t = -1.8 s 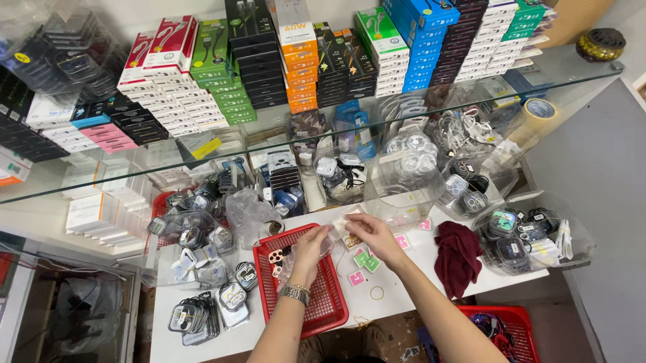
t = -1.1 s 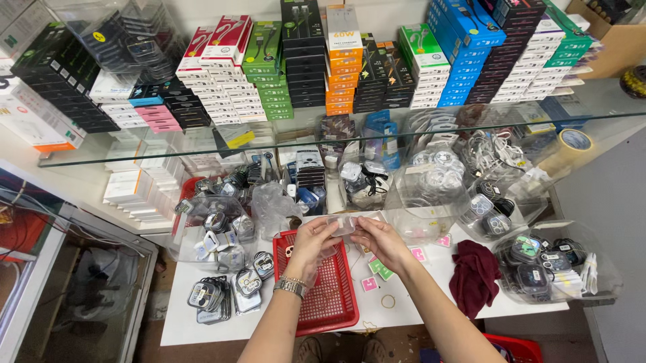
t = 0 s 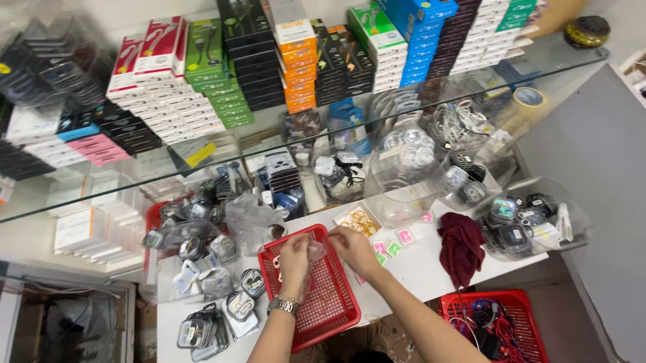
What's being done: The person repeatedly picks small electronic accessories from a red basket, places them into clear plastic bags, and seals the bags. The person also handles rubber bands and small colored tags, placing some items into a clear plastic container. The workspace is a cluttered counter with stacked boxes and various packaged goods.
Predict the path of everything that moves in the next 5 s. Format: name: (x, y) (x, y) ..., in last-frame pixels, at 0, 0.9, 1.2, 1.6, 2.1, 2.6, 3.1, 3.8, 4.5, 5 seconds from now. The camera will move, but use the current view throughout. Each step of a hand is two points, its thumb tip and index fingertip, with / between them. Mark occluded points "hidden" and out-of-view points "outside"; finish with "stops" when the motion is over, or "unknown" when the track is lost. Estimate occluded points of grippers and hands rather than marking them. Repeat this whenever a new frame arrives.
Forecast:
small clear plastic case: (405, 237) (407, 241) (404, 226) (380, 222) (366, 226) (384, 221) (379, 218) (366, 218) (328, 223) (269, 249)
pink wipe packet: (405, 237) (410, 239) (409, 225) (387, 222) (373, 227) (391, 221) (411, 214) (387, 220) (386, 259) (386, 259)
camera lens protector: hidden hidden hidden hidden hidden hidden hidden hidden (343, 208) (290, 261)
left hand: (305, 239)/(310, 236) (396, 241)/(390, 238) (394, 225)/(393, 221) (370, 208)/(376, 214) (356, 208)/(366, 210) (381, 209)/(371, 209) (369, 208)/(389, 198) (369, 215)/(371, 213) (322, 213)/(327, 209) (246, 242)/(265, 235)
right hand: (330, 242)/(332, 237) (412, 245)/(412, 242) (415, 228)/(413, 225) (385, 220)/(391, 218) (377, 218)/(380, 217) (387, 214)/(390, 216) (408, 212)/(409, 207) (378, 219)/(378, 211) (349, 210)/(350, 206) (296, 255)/(294, 247)

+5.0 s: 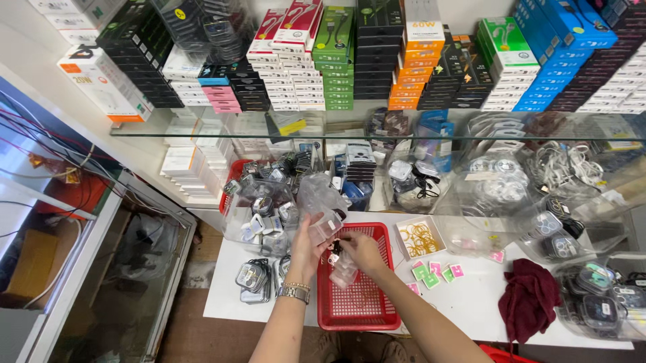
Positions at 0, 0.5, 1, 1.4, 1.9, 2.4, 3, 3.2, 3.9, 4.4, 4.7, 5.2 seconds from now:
small clear plastic case: (325, 227) (370, 223) (394, 216) (409, 232) (439, 283) (440, 285) stops
small clear plastic case: (497, 256) (497, 256) (497, 256) (497, 256) (497, 256) (497, 256) (489, 264) (490, 261) (408, 219) (388, 224) (387, 227) (388, 230)
pink wipe packet: (497, 256) (497, 256) (497, 256) (497, 256) (497, 256) (494, 259) (491, 264) (492, 260) (408, 219) hidden hidden hidden
left hand: (307, 214)/(323, 213) (356, 206)/(373, 211) (392, 222)/(395, 216) (404, 230)/(397, 216) (447, 261)/(450, 262) (490, 253)/(491, 250) (470, 262)/(465, 250) (475, 262)/(468, 255) (405, 226)/(409, 215) (382, 219)/(398, 221) stops
right hand: (343, 242)/(343, 234) (375, 224)/(376, 213) (404, 218)/(401, 208) (425, 238)/(421, 229) (458, 275)/(460, 268) (528, 256)/(528, 250) (494, 276)/(499, 255) (495, 275)/(502, 257) (424, 233)/(420, 215) (390, 218)/(401, 217) (391, 222)/(400, 220) (397, 228)/(397, 220)

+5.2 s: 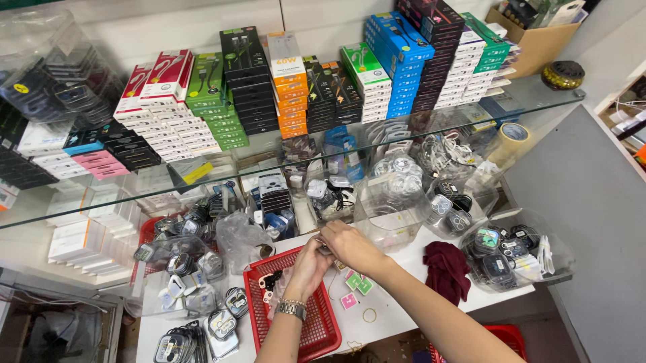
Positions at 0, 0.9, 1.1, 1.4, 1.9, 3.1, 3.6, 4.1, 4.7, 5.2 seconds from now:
small clear plastic case: (324, 248) (329, 240) (331, 234) (330, 225) hidden (343, 237) (339, 240) (343, 240) (344, 239) (352, 233)
left hand: (318, 238)/(329, 234) (320, 235)/(327, 225) (325, 237)/(330, 222) (327, 230)/(323, 211) (343, 234)/(342, 219) (336, 228)/(341, 225) (331, 230)/(341, 221) (337, 228)/(347, 223) (340, 231)/(347, 222) (355, 230)/(356, 220)
right hand: (329, 244)/(327, 237) (335, 244)/(325, 229) (341, 239)/(333, 228) (342, 232)/(341, 214) (348, 227)/(346, 225) (353, 227)/(350, 227) (347, 229)/(343, 221) (352, 246)/(346, 232) (349, 246)/(345, 231) (360, 239)/(361, 230)

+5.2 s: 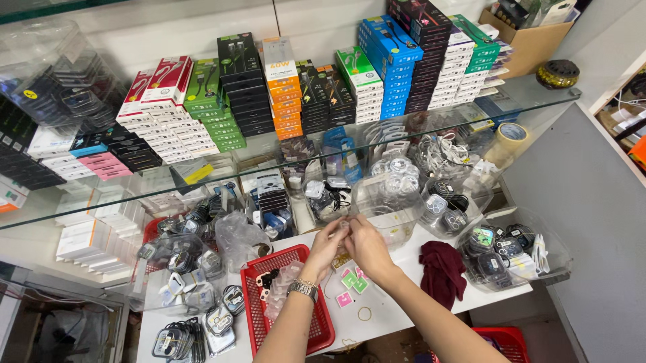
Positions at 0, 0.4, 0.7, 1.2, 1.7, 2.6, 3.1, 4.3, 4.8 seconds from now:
small clear plastic case: (343, 232) (341, 241) (355, 267) hidden hidden (358, 271) (359, 261) (332, 241) (331, 240)
pink wipe packet: hidden hidden hidden hidden hidden (360, 271) (358, 261) (333, 241) (331, 240)
dark camera lens protector: hidden (362, 227) (365, 234) (326, 249) (273, 272) (263, 282) stops
left hand: (344, 229)/(346, 219) (350, 241)/(337, 233) (370, 274)/(354, 251) (322, 250)/(325, 245) (254, 273)/(257, 270) (349, 265)/(350, 263) (359, 264)/(348, 249) (327, 243)/(326, 227) (322, 243)/(330, 233)
right hand: (348, 237)/(349, 228) (369, 227)/(366, 228) (372, 233)/(367, 235) (337, 247)/(333, 241) (279, 277)/(281, 274) (376, 291)/(387, 266) (369, 273)/(366, 248) (337, 235)/(327, 222) (339, 237)/(328, 216)

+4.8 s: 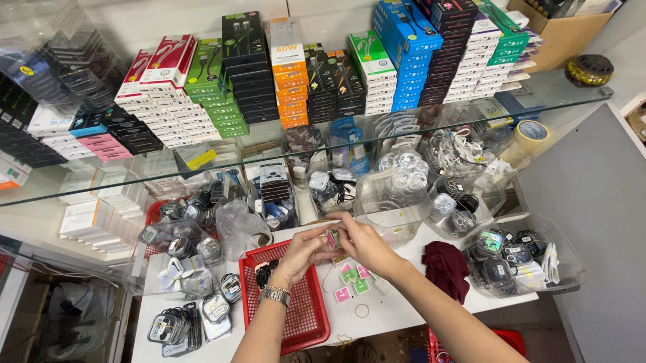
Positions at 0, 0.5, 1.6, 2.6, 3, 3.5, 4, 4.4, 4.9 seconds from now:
small clear plastic case: (333, 238) (334, 227) (318, 209) (334, 221) (334, 223) (325, 210) (322, 210) (312, 211) (290, 261)
pink wipe packet: (333, 238) hidden (354, 249) (361, 265) stops
left hand: (324, 239)/(332, 229) (326, 223)/(331, 215) (330, 220)/(304, 191) (341, 239)/(330, 206) (340, 239)/(331, 206) (326, 227)/(315, 195) (319, 222)/(317, 206) (309, 221)/(310, 210) (277, 264)/(278, 258)
right hand: (341, 236)/(331, 213) (338, 231)/(337, 221) (349, 256)/(350, 251) (343, 218)/(337, 205) (347, 215)/(347, 214) (336, 216)/(337, 207) (328, 227)/(331, 219) (322, 222)/(328, 217) (296, 263)/(295, 249)

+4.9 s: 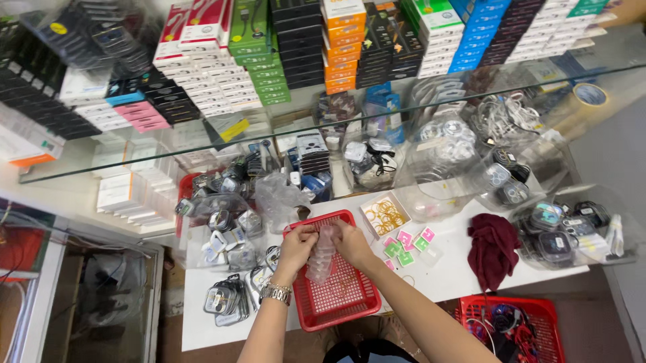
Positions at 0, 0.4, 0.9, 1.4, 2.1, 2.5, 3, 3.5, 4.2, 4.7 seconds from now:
small clear plastic case: (430, 255) (429, 255) (416, 221) (341, 218) (290, 238) (315, 224) (308, 225) (303, 225) (309, 226) (343, 211)
small clear plastic case: hidden hidden hidden hidden (329, 229) (337, 216) (335, 206) (333, 217) (324, 220) (347, 205)
left hand: (315, 236)/(314, 230) (380, 232)/(381, 228) (397, 223)/(398, 215) (335, 221)/(336, 212) (289, 235)/(294, 229) (321, 217)/(327, 208) (304, 213)/(314, 202) (310, 207)/(318, 201) (317, 205)/(331, 200) (337, 187)/(348, 181)
right hand: (333, 235)/(332, 222) (420, 262)/(433, 239) (410, 234)/(411, 201) (354, 214)/(350, 210) (338, 235)/(337, 220) (335, 227)/(333, 209) (328, 207)/(337, 197) (328, 221)/(332, 211) (315, 240)/(308, 203) (345, 231)/(325, 195)

